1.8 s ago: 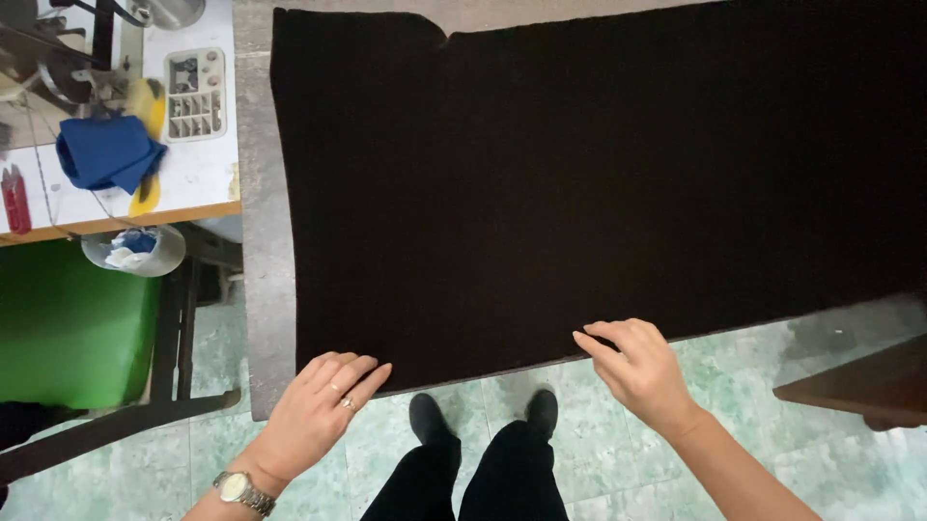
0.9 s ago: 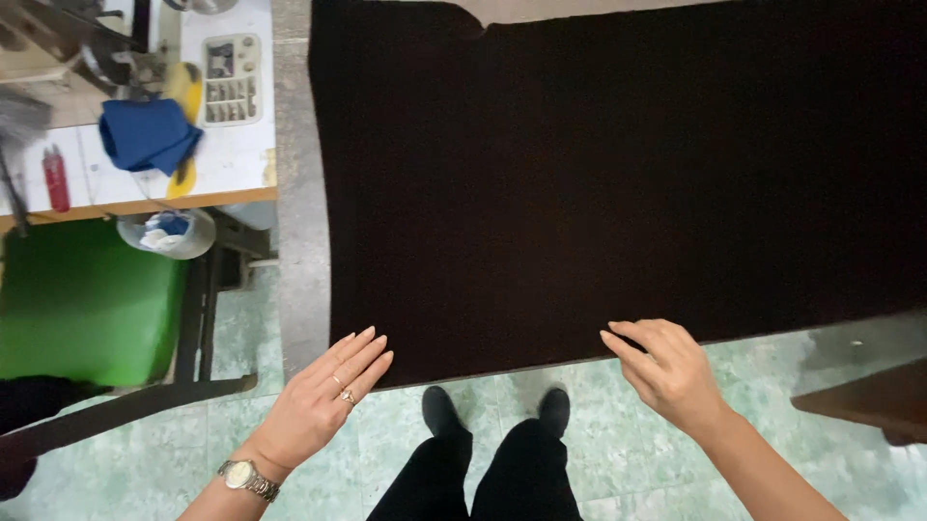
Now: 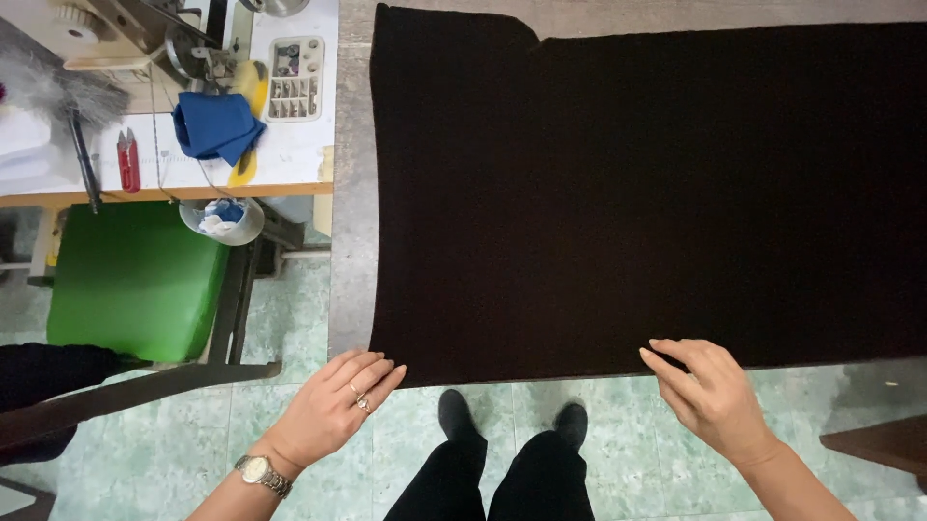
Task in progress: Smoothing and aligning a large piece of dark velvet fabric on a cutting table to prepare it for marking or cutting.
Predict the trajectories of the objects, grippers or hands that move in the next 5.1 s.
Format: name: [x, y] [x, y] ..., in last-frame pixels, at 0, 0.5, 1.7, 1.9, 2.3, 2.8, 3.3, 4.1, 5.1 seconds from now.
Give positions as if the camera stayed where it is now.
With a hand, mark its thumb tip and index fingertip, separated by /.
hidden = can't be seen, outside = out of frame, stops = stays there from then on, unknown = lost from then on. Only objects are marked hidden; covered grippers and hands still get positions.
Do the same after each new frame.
large dark velvet fabric: [652, 200] [668, 204] [709, 79] [710, 71] [801, 51] [733, 96] [653, 114] [646, 168] [591, 140]
left hand: [374, 382]/[403, 368] [359, 316]/[368, 292] [420, 36]/[398, 38] [415, 37]/[392, 44] [519, 82]/[528, 17] [475, 70]/[472, 13] [380, 4]/outside [417, 167]/[445, 136] [369, 287]/[401, 280]
right hand: [661, 369]/[645, 352] [589, 306]/[585, 287] [660, 70]/[672, 37] [659, 71]/[671, 36] [695, 55]/[710, 20] [726, 81]/[745, 45] [665, 128]/[684, 92] [542, 271]/[562, 241] [413, 329]/[422, 310]

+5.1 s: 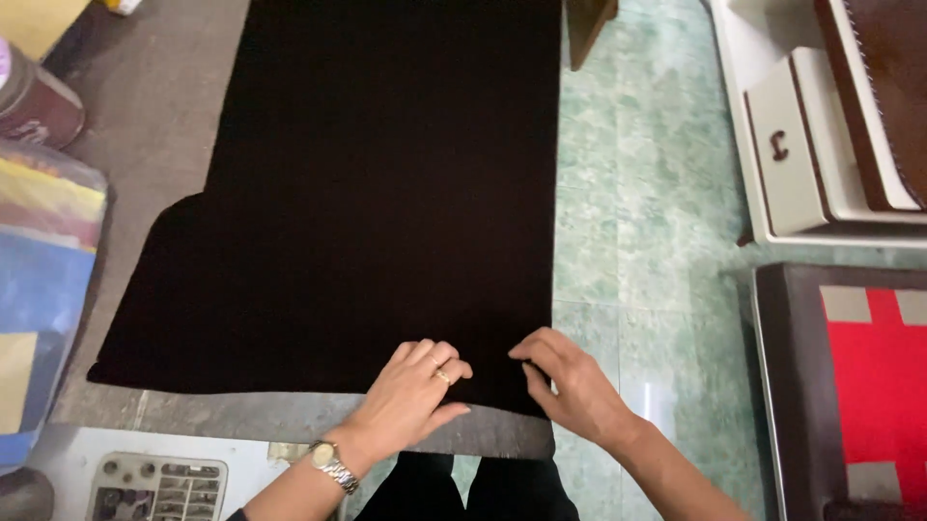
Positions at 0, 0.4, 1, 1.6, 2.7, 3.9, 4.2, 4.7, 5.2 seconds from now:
large dark velvet fabric: [384, 166] [382, 189] [386, 192] [385, 189] [379, 202] [378, 206] [375, 210] [375, 219] [374, 218]
left hand: [468, 411]/[466, 377] [479, 403]/[466, 394] [471, 391]/[467, 385] [464, 387]/[467, 396] [468, 457]/[483, 418] [404, 437]/[428, 403] [408, 440]/[428, 402] [411, 445]/[429, 401] [405, 445]/[418, 411]
right hand: [527, 367]/[511, 356] [504, 418]/[497, 398] [513, 390]/[506, 394] [497, 401]/[498, 399] [533, 416]/[516, 421] [482, 420]/[465, 413] [485, 418]/[487, 419] [497, 425]/[494, 416] [449, 436]/[421, 409]

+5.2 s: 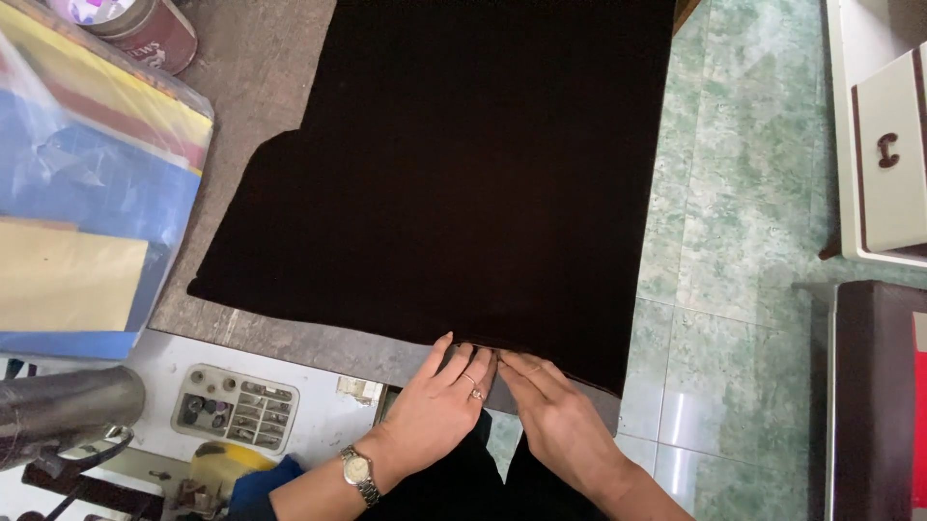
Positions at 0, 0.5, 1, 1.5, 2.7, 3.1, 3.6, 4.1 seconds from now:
left hand: [473, 396]/[488, 364] [421, 372]/[436, 336] [418, 381]/[430, 344] [419, 378]/[431, 345] [435, 343]/[448, 329] [447, 343]/[452, 326] [428, 342]/[445, 336] [444, 348]/[449, 335]
right hand: [522, 392]/[496, 361] [504, 387]/[489, 363] [457, 393]/[449, 365] [481, 356]/[469, 349] [468, 353]/[477, 333] [479, 341]/[484, 341] [479, 350]/[483, 345] [470, 354]/[464, 334]

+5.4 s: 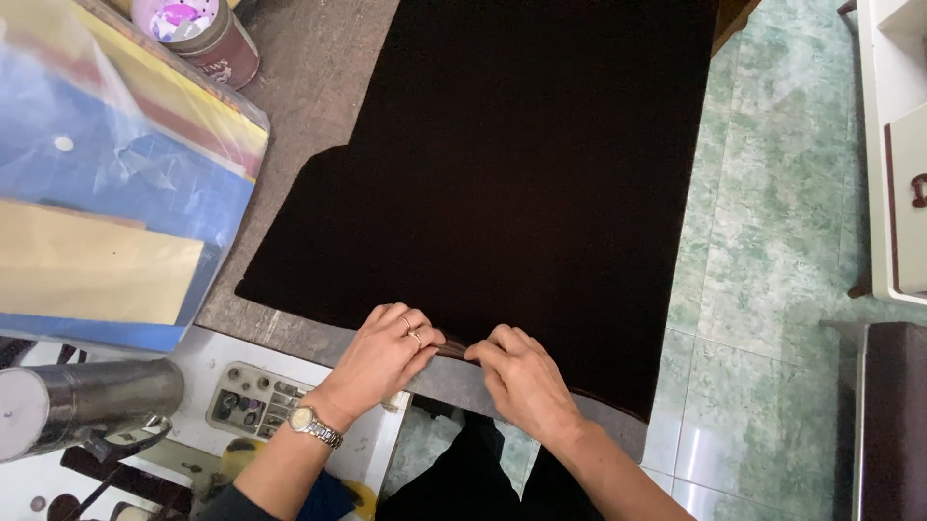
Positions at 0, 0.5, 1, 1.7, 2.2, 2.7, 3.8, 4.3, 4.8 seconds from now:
large dark velvet fabric: [514, 174] [515, 172] [517, 171] [519, 166] [518, 165] [518, 166] [523, 135] [528, 119] [528, 135]
left hand: [437, 349]/[443, 344] [422, 339]/[420, 340] [383, 341]/[396, 329] [373, 326]/[400, 332] [364, 340]/[420, 340] [335, 330]/[351, 326] [393, 281]/[363, 232] [384, 280]/[342, 228] [485, 350]/[482, 332]
right hand: [485, 360]/[466, 356] [484, 379]/[444, 357] [488, 377]/[441, 356] [489, 376]/[445, 355] [489, 378]/[445, 356] [491, 379]/[445, 358] [517, 326]/[528, 270] [546, 339]/[565, 280] [601, 387]/[590, 372]

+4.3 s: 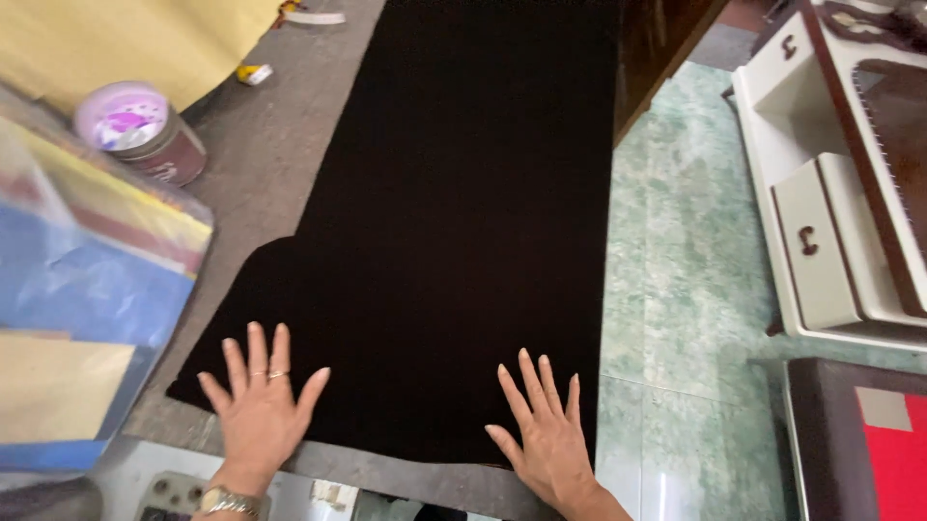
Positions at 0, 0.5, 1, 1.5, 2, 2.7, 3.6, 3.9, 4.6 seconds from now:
large dark velvet fabric: [456, 220] [457, 234] [456, 239] stops
left hand: [324, 378]/[280, 328] [427, 443]/[425, 424] [493, 467]/[486, 459] [492, 474]/[488, 454] [500, 465]/[486, 456] [496, 450]/[487, 454] [498, 469]/[491, 458] [490, 459]/[490, 456] [497, 454]/[489, 462]
right hand: [487, 425]/[500, 367] [540, 472]/[528, 458] [540, 466]/[527, 462] [526, 462]/[525, 467] [520, 460]/[523, 462] [510, 465]/[523, 463] [524, 465]/[520, 461] stops

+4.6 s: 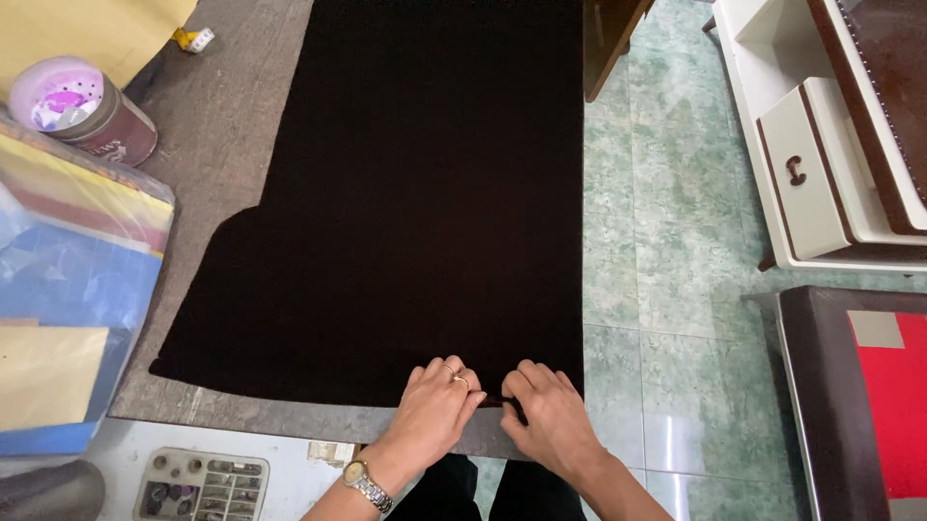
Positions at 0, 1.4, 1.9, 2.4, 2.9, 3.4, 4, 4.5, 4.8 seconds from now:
large dark velvet fabric: [423, 192] hidden [382, 101] stops

